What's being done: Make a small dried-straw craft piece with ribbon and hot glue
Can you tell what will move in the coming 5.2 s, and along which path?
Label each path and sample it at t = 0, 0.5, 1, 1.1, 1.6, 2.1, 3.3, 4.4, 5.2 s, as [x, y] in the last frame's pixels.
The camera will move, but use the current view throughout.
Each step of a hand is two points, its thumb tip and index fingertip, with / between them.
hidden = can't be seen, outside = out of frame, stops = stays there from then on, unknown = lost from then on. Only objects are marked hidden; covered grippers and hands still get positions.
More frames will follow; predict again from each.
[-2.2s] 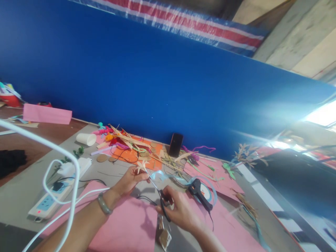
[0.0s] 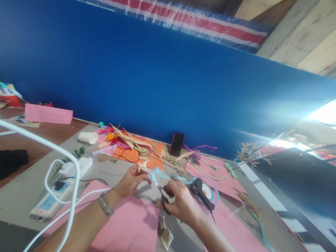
black-handled scissors: [163, 193] [162, 192] [162, 190] [161, 189] [161, 189] [169, 181] hidden hidden hidden
small dried-straw flower: [143, 166] [144, 167] [145, 168] [146, 168] [146, 167] [144, 165] [147, 168] [147, 166] [152, 166]
light blue ribbon: [157, 174] [156, 174] [154, 173] [154, 173] [153, 174] [167, 177] stops
left hand: [151, 175]/[147, 176] [151, 177]/[147, 178] [152, 179]/[148, 177] [153, 181]/[148, 178] [154, 180]/[149, 179] [150, 175]/[148, 176] [150, 175]/[147, 177] [151, 175]/[147, 177] [154, 179]/[152, 183]
right hand: [158, 203]/[170, 197] [159, 201]/[169, 197] [159, 197]/[168, 194] [158, 197]/[168, 194] [158, 195]/[167, 193] [167, 186]/[174, 188] [150, 185]/[150, 186] [153, 179]/[152, 186] [154, 178]/[152, 185]

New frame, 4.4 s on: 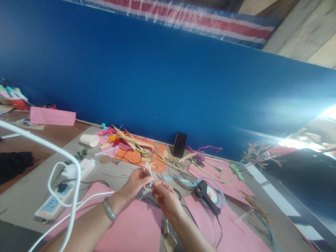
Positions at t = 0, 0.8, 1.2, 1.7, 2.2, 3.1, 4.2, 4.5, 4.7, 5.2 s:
small dried-straw flower: [149, 169] [154, 169] [156, 168] [156, 176] [159, 181] [230, 176] [226, 180] stops
left hand: [154, 178]/[149, 180] [156, 182]/[154, 186] [155, 179]/[152, 181] [158, 184]/[153, 188] [160, 188]/[156, 192] [152, 189]/[152, 192] [148, 173]/[150, 184] [153, 177]/[154, 186] stops

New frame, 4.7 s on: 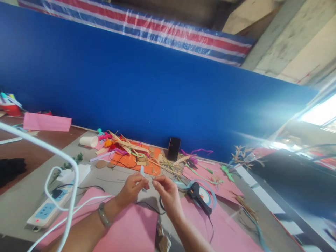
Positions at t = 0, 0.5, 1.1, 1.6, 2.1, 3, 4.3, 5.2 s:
small dried-straw flower: hidden hidden hidden hidden hidden [159, 163] [144, 172] [138, 164]
light blue ribbon: [179, 184] [179, 184] [154, 174] [156, 179] [154, 180] [153, 176] stops
left hand: [148, 180]/[148, 190] [149, 179]/[148, 188] [149, 181]/[150, 189] [135, 168]/[140, 176] [140, 170]/[140, 172] [138, 170]/[139, 181] [147, 175]/[145, 181] [143, 167]/[141, 173]
right hand: [155, 181]/[155, 183] [150, 181]/[150, 186] [156, 177]/[154, 185] [164, 172]/[164, 169] [169, 168]/[169, 167] [157, 171]/[156, 172] [148, 181]/[146, 184] [159, 169]/[159, 176]

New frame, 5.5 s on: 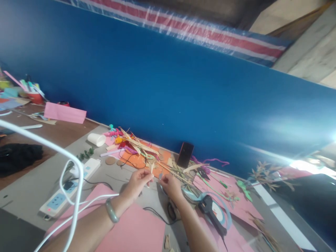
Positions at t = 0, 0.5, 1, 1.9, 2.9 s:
small dried-straw flower: [152, 167] [159, 172] [165, 177] stops
left hand: [155, 174]/[152, 179] [158, 177]/[159, 179] [160, 183]/[159, 174] [160, 185]/[161, 185] [161, 186]/[164, 186]
right hand: [160, 179]/[163, 184] [166, 185]/[166, 184] [165, 186]/[164, 188] [166, 188]/[166, 189] [164, 185]/[164, 189]

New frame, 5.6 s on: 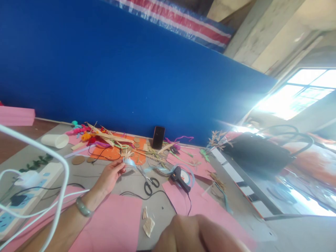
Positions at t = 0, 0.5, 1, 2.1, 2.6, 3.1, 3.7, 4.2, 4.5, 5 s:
black hot glue gun: [179, 178] [178, 175] [181, 174] [145, 172] [144, 171] stops
small dried-straw flower: [127, 155] [125, 154] [127, 156] [133, 158] stops
left hand: [126, 163]/[125, 163] [125, 163]/[125, 162] [126, 163]/[126, 163] [129, 167]/[130, 170] [130, 166]/[132, 169] stops

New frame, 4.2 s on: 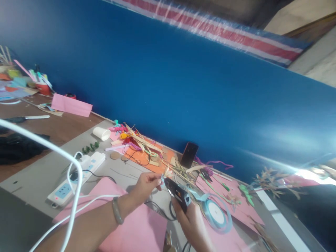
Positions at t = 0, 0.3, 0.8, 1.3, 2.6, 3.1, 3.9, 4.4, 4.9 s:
black hot glue gun: [177, 194] [177, 194] [179, 193] [176, 196] [220, 214] [224, 219] stops
right hand: [174, 197]/[175, 204] [174, 197]/[174, 202] [174, 196]/[175, 202] [173, 198]/[173, 203] [220, 219]/[223, 214] [177, 196]/[174, 188] [168, 182]/[169, 185] [168, 181]/[169, 184] [169, 179]/[169, 185]

